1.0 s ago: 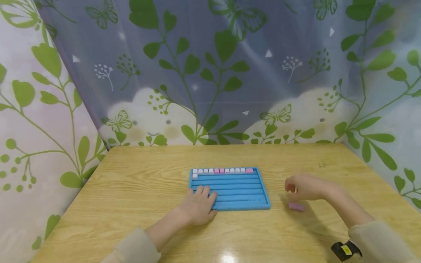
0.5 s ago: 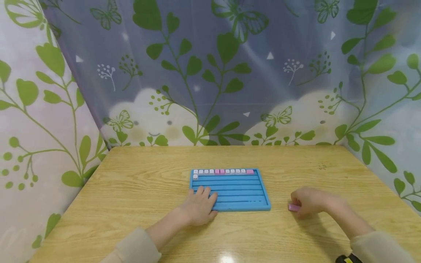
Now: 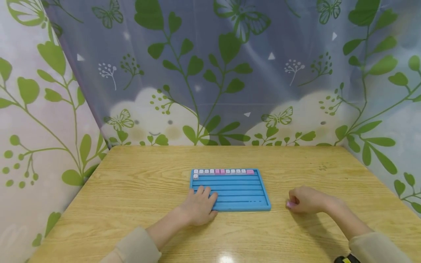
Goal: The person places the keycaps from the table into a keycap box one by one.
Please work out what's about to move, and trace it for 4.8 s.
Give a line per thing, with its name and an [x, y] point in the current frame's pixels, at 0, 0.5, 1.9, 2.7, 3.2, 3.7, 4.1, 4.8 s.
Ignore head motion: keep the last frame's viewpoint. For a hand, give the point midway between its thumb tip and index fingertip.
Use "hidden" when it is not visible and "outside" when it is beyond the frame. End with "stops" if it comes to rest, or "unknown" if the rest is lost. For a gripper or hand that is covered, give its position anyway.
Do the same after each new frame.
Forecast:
long pink keycap: [291, 205] [287, 196] [249, 180] [226, 174] [215, 174] [207, 176] stops
right hand: [286, 202] [281, 195] [247, 180] [225, 173] [214, 173] [207, 175] stops

